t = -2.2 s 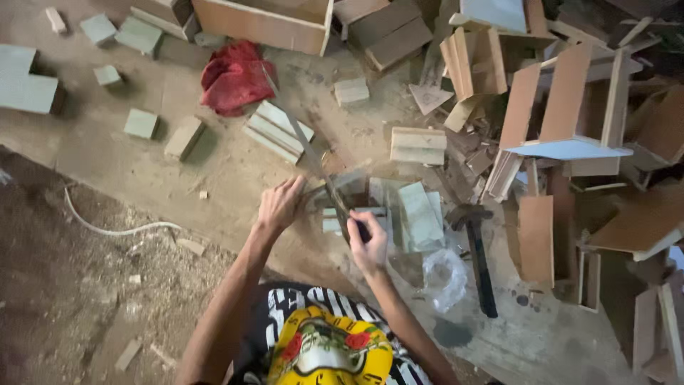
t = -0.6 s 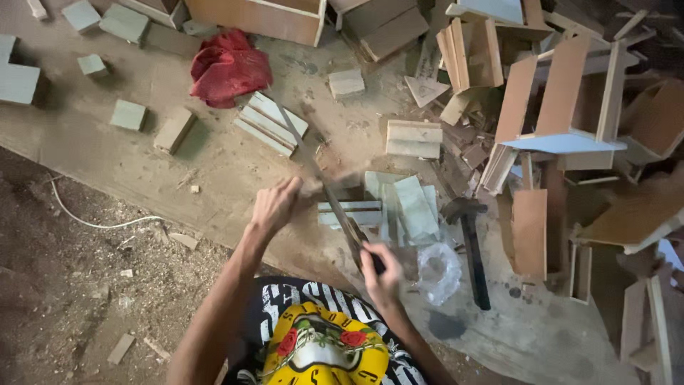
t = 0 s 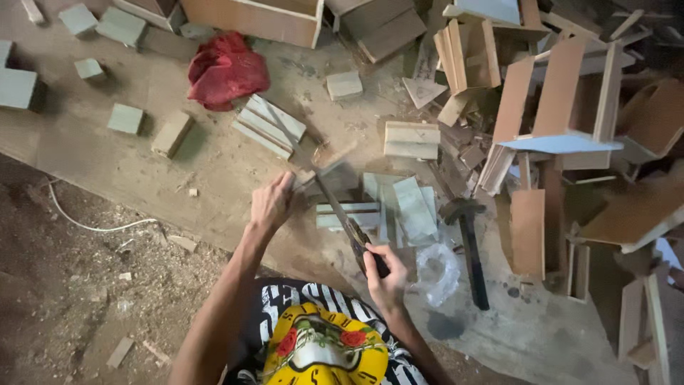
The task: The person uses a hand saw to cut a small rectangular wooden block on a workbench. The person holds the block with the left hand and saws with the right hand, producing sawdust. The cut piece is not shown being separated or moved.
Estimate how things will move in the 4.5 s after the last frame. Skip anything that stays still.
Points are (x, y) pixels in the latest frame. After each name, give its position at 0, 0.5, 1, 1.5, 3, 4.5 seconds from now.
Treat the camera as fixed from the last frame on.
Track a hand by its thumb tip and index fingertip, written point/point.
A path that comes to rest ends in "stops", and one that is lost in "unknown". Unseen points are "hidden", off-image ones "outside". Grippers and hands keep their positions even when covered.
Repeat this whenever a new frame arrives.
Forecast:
hand saw: (324, 189) (325, 186) (315, 167) (327, 189) (331, 197) (326, 186)
thin rectangular wooden block: (318, 171) (333, 189) (331, 186) (333, 181) stops
left hand: (295, 197)/(293, 187) (305, 201)/(297, 188) (312, 202)/(301, 185) (310, 205)/(301, 183) (310, 194)/(299, 177) (310, 183)/(298, 175)
right hand: (371, 262)/(370, 256) (362, 246)/(362, 240) (349, 224)/(351, 219) (354, 240)/(353, 235) (359, 254)/(358, 249) (348, 227)/(348, 222)

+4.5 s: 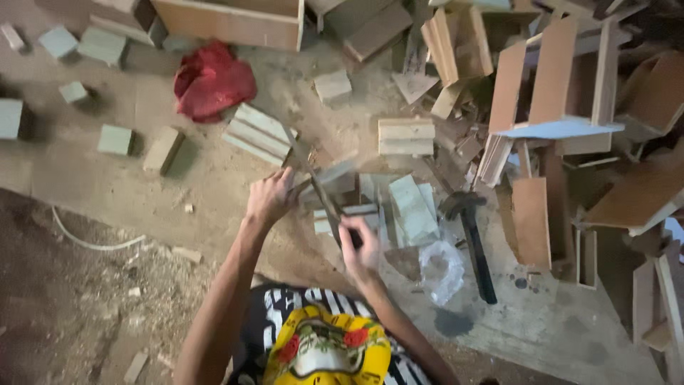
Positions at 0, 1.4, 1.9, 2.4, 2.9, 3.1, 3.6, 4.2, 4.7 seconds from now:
hand saw: (318, 187) (315, 197) (309, 182) (296, 152) (293, 150) (286, 150) (315, 196) (323, 206) (320, 194)
thin rectangular wooden block: (323, 179) (320, 183) (327, 187) (318, 192) (316, 195) (317, 192) (325, 183) (325, 184) (334, 198)
left hand: (303, 186)/(290, 178) (291, 203)/(286, 195) (299, 211)/(295, 200) (305, 206)/(293, 195) (305, 206)/(292, 199) (304, 207)/(293, 199) (294, 200)/(285, 184) (298, 202)/(292, 194) (306, 208)/(300, 197)
right hand: (343, 228)/(343, 222) (362, 254)/(362, 248) (356, 231)/(354, 223) (356, 222)/(355, 218) (350, 218)/(349, 212) (335, 211)/(334, 206) (363, 259)/(362, 254) (371, 273)/(368, 270) (352, 245)/(352, 241)

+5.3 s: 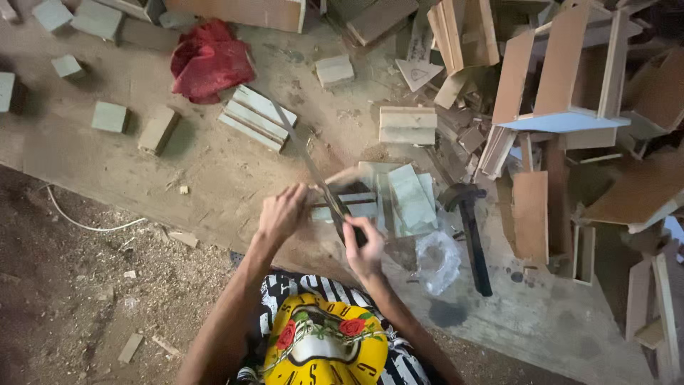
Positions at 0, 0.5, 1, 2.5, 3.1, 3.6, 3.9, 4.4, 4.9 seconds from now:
hand saw: (317, 176) (315, 180) (261, 190) (260, 181) (275, 192) (266, 186) (261, 173) (261, 174) (268, 179)
thin rectangular wooden block: (335, 182) (326, 178) (283, 186) (290, 181) (282, 174) (290, 186) stops
left hand: (308, 198)/(300, 189) (301, 194)/(294, 182) (261, 212)/(250, 207) (262, 205)/(257, 200) (260, 204)/(253, 196) (265, 204)/(255, 199) (271, 203)/(264, 196) stops
right hand: (349, 224)/(348, 221) (358, 241)/(356, 236) (324, 242)/(323, 237) (319, 230)/(317, 225) (340, 241)/(337, 237) (326, 239)/(324, 235) (321, 224)/(319, 221) (321, 222)/(318, 220) (324, 226)/(322, 225)

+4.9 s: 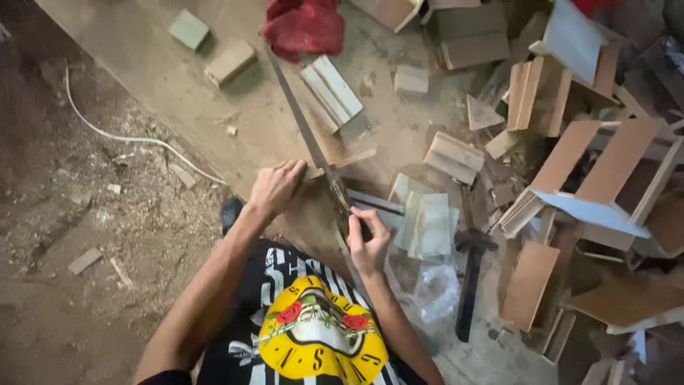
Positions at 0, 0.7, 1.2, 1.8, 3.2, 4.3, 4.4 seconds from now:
hand saw: (316, 152) (320, 155) (318, 144) (326, 172) (332, 180) (323, 146) (327, 153)
thin rectangular wooden block: (336, 166) (332, 146) (342, 172) (337, 166) (342, 165) (345, 169) (345, 162)
left hand: (304, 176)/(300, 165) (303, 162)/(292, 154) (306, 179)/(302, 166) (301, 168)/(299, 162) (306, 179)/(303, 167) (311, 173)/(308, 165) (307, 170)/(302, 163)
right hand: (351, 217)/(350, 215) (359, 232)/(356, 228) (349, 217)/(347, 213) (367, 253)/(365, 247) (368, 261)/(366, 256) (354, 214)/(352, 210) (360, 230)/(356, 229)

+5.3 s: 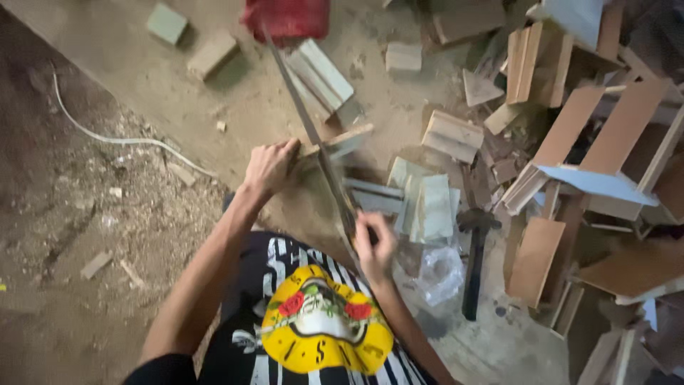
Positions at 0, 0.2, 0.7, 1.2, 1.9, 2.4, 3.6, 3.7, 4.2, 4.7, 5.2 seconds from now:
hand saw: (320, 147) (328, 167) (325, 163) (315, 141) (332, 174) (332, 176) (319, 135) (321, 148) (337, 167) (340, 176) (337, 175)
thin rectangular wooden block: (335, 144) (336, 151) (338, 159) (336, 154) (336, 146) (335, 147) (341, 151) (343, 165) (347, 154) (346, 151) (346, 160)
left hand: (300, 158)/(292, 148) (299, 159)/(295, 153) (300, 164)/(297, 159) (300, 170)/(300, 159) (305, 163)/(297, 151) (299, 163)/(296, 151) (300, 169)/(301, 159) (302, 172)/(303, 158) (313, 171)/(310, 159) (310, 168)/(303, 156) (311, 174)/(306, 164)
right hand: (359, 221)/(358, 221) (367, 239)/(365, 235) (361, 232)/(359, 229) (356, 216)/(354, 215) (372, 244)/(368, 241) (375, 254)/(372, 248) (354, 207)/(352, 204) (354, 214)/(351, 209) (373, 249)/(371, 243) (377, 252)/(376, 247) (369, 245)/(368, 243)

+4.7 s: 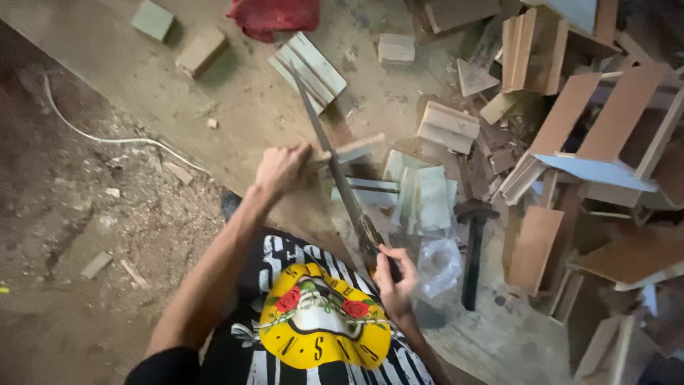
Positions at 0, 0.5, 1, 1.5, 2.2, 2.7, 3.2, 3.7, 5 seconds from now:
hand saw: (339, 176) (335, 176) (326, 157) (323, 141) (289, 147) (317, 180) (314, 169) (299, 145) (310, 128)
thin rectangular wooden block: (344, 152) (345, 161) (347, 167) (344, 156) (316, 155) (321, 153) (322, 146) (324, 149) (310, 160)
left hand: (309, 170)/(301, 158) (310, 176)/(304, 166) (310, 177)/(308, 167) (308, 167)/(302, 157) (290, 181)/(281, 167) (286, 171)/(279, 161) (287, 167)/(281, 157) (287, 164)/(282, 159) (293, 166)/(283, 159)
right hand: (377, 252)/(377, 247) (369, 246)/(368, 244) (368, 228)/(366, 223) (358, 207)/(356, 202) (342, 213)/(341, 210) (370, 254)/(368, 248) (358, 237)/(356, 231) (356, 218)/(354, 214) (370, 219)/(367, 213)

